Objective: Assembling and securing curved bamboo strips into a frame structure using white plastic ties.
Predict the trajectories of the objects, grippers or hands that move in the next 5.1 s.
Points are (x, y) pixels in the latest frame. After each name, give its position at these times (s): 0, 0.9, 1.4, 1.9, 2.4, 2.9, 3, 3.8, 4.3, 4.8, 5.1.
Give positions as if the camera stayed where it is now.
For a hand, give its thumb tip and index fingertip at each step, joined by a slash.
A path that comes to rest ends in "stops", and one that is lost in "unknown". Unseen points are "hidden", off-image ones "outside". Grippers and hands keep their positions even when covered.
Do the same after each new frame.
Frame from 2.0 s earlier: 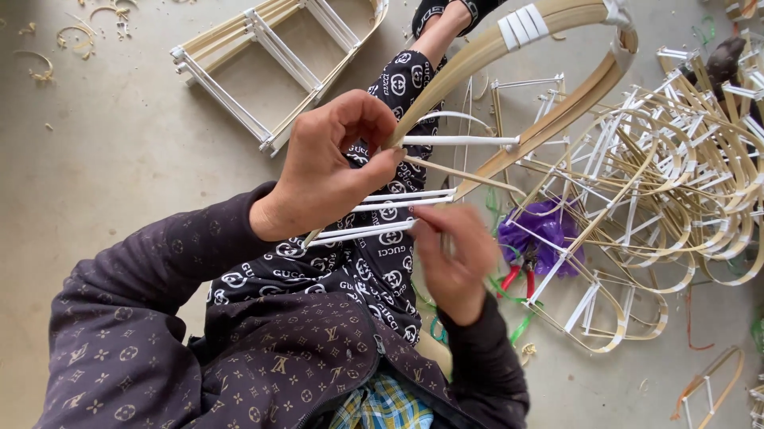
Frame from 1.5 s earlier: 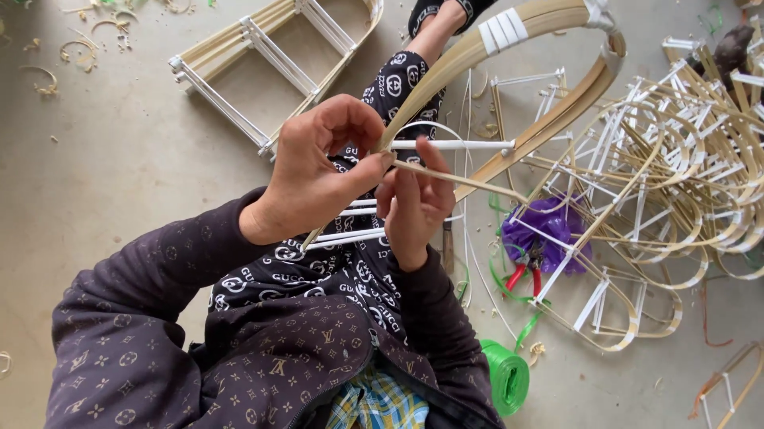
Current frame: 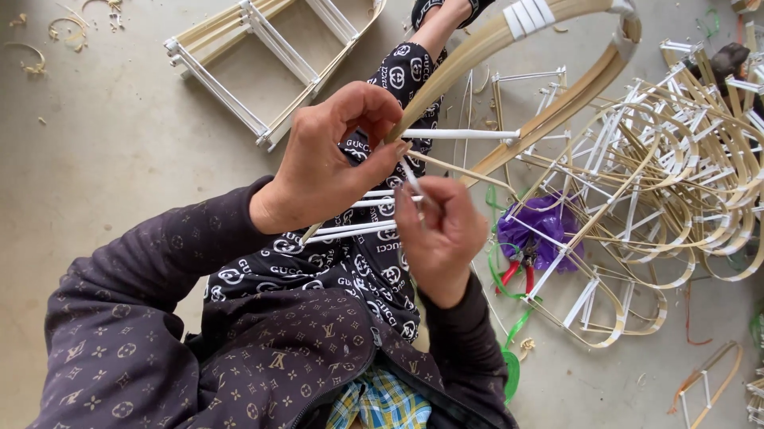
curved bamboo frame with white crossbars: (460, 135) (464, 128) (474, 120) (473, 120) (472, 128) (461, 116) (460, 113) (472, 127) (479, 129) (481, 126) (465, 117)
thin white plastic tie: (413, 182) (450, 126) (459, 124) (486, 83) (477, 193) (427, 171) (416, 175) (475, 111) (477, 117) (476, 105) (464, 96)
left hand: (399, 144)/(395, 115) (397, 144)/(408, 126) (413, 138)/(419, 119) (413, 127)/(411, 117) (417, 148)/(424, 116) (408, 139)/(412, 120) (409, 139)/(409, 124) (412, 141)/(413, 135) (423, 152)/(433, 132) (424, 146)/(429, 128) (418, 133)/(417, 118)
right hand: (405, 190)/(413, 184) (425, 109)/(439, 113) (441, 108)/(449, 107) (416, 151)/(438, 115) (426, 138)/(429, 125) (424, 196)/(424, 189) (418, 199)/(419, 188) (459, 92)/(472, 105) (456, 93)/(466, 98) (462, 89)/(467, 94) (476, 139)/(488, 124)

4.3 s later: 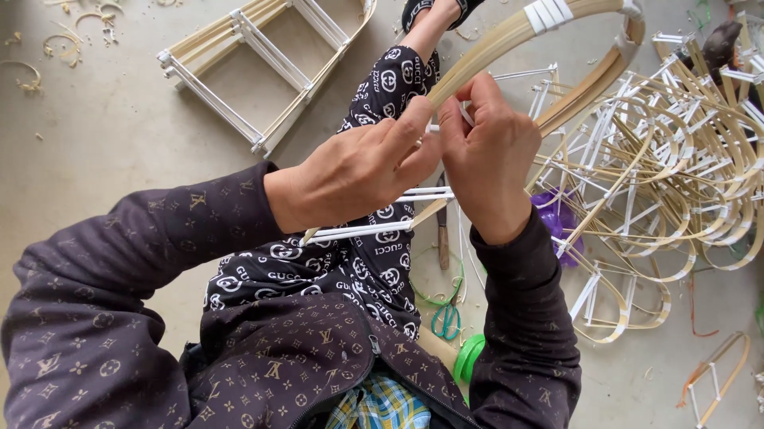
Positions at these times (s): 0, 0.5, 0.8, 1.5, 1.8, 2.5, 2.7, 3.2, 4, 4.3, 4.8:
curved bamboo frame with white crossbars: (468, 127) (470, 124) (454, 116) (454, 115) (451, 108) (458, 121) (454, 114) (450, 112) (448, 112) (452, 113) (450, 106)
thin white plastic tie: (467, 116) (465, 104) (452, 96) (418, 141) (407, 155) (443, 192) (451, 200) (442, 130) (423, 131) (447, 71) (439, 75)
left hand: (413, 153)/(422, 133) (415, 147)/(418, 129) (408, 134)/(405, 119) (399, 133)/(395, 119) (392, 132)/(392, 118) (395, 138)/(398, 127) (395, 125)/(389, 120) (392, 125)/(393, 117) (404, 132)/(396, 116) (399, 123)/(400, 111) (396, 117)/(399, 106)
right hand: (444, 92)/(455, 97) (450, 89)/(456, 94) (464, 138)/(475, 122) (409, 132)/(416, 126) (404, 179)/(407, 175) (387, 130)/(386, 122) (374, 154)/(372, 143) (440, 133)/(443, 129) (423, 122)/(427, 123) (445, 62)/(451, 77) (453, 118)/(467, 111)

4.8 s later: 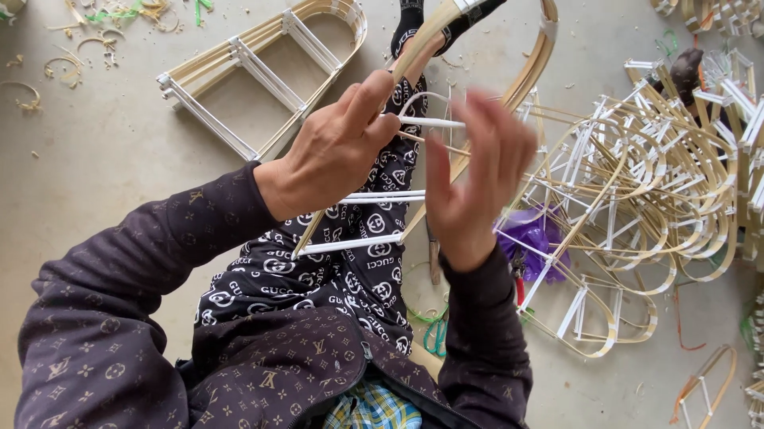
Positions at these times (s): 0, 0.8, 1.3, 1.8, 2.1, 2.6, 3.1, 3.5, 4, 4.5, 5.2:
thin white plastic tie: (420, 95) (418, 127) (417, 149) (413, 144) (411, 156) (439, 127) (430, 108) (426, 128) (422, 152) (433, 124) (437, 110)
left hand: (383, 134)/(385, 124) (380, 132)/(388, 111) (394, 148)/(399, 130) (384, 146)/(392, 129) (381, 147)/(383, 135) (384, 145)/(390, 131) (388, 134)/(392, 123) (390, 142)/(404, 121) (391, 146)/(394, 133) (390, 146)/(393, 134) (392, 146)/(395, 141)
right hand: (433, 133)/(445, 126) (384, 156)/(389, 158) (424, 136)/(434, 136) (417, 133)/(425, 136) (397, 153)/(404, 150) (421, 108)/(429, 118) (420, 180)/(427, 168) (393, 139)/(399, 124) (424, 157)/(433, 156) (423, 126)/(438, 133) (448, 124)/(461, 123)

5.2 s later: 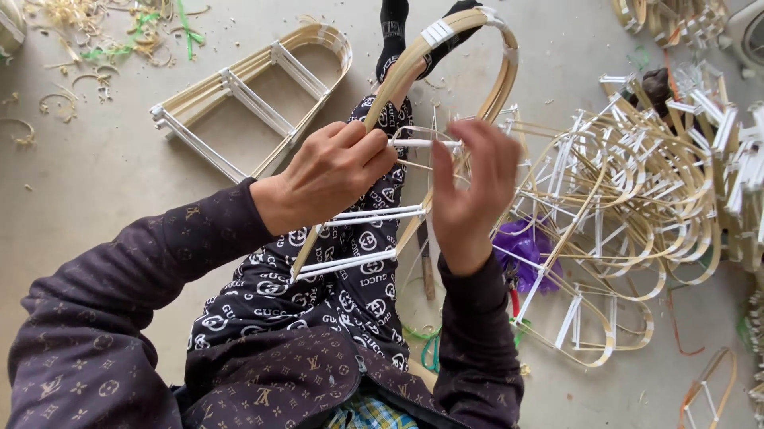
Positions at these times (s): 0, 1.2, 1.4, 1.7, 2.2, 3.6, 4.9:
thin white plastic tie: (418, 129) (394, 179) (407, 156) (425, 152) (426, 135) (407, 152) (405, 152)
right hand: (427, 140)/(439, 140) (395, 191)/(391, 189) (407, 154)/(417, 156) (406, 138)/(415, 145) (419, 166)/(431, 156) (410, 138)/(415, 140) (410, 142)/(418, 144)

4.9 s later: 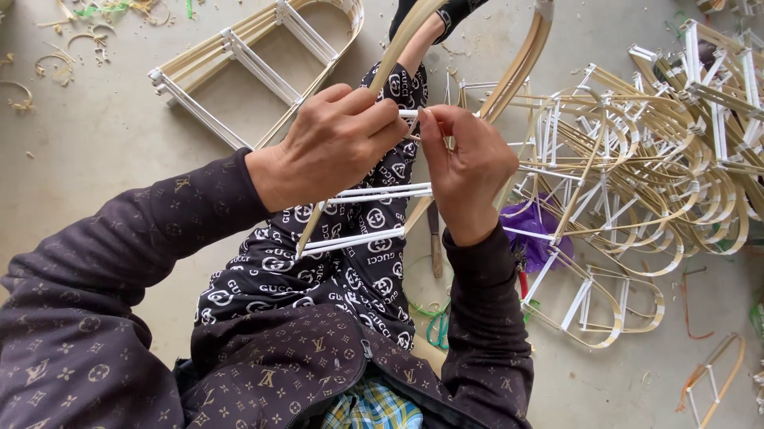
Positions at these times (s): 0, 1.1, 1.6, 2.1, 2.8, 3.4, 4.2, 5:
thin white plastic tie: (417, 125) hidden (430, 157) (450, 133) (436, 151) (424, 166) (443, 102) (434, 147)
left hand: (390, 135)/(393, 126) (395, 137)/(391, 128) (396, 150)/(391, 138) (393, 152)/(395, 146) (405, 137)/(403, 125) (397, 143)/(403, 128) (403, 133)/(402, 127) (400, 140)/(400, 129)
right hand: (422, 114)/(432, 116) (396, 153)/(403, 143) (430, 165)/(429, 164) (426, 120)/(432, 123) (403, 131)/(415, 113) (414, 174)/(425, 169) (468, 171)/(470, 165) (437, 153)/(441, 152)

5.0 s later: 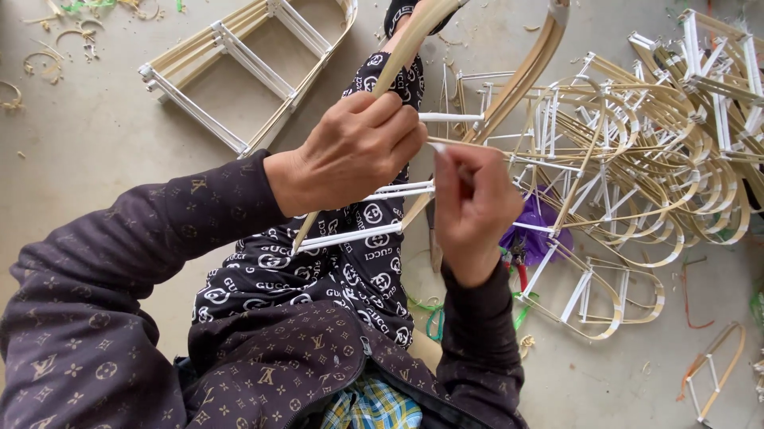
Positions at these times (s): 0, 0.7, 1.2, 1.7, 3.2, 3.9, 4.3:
thin white plastic tie: (438, 148) (449, 116) (418, 157) (434, 124) (431, 130) (456, 118) (460, 215)
left hand: (403, 140)/(404, 129) (408, 142)/(416, 130) (407, 137)/(406, 131) (403, 142)/(410, 134) (403, 138)/(405, 131) (415, 130)/(417, 113) (411, 123)/(408, 123)
right hand: (441, 154)/(445, 153) (462, 175)/(468, 170) (414, 166)/(420, 165) (439, 119)/(446, 124) (440, 120)/(447, 118) (416, 181)/(419, 166) (421, 124)/(437, 111)

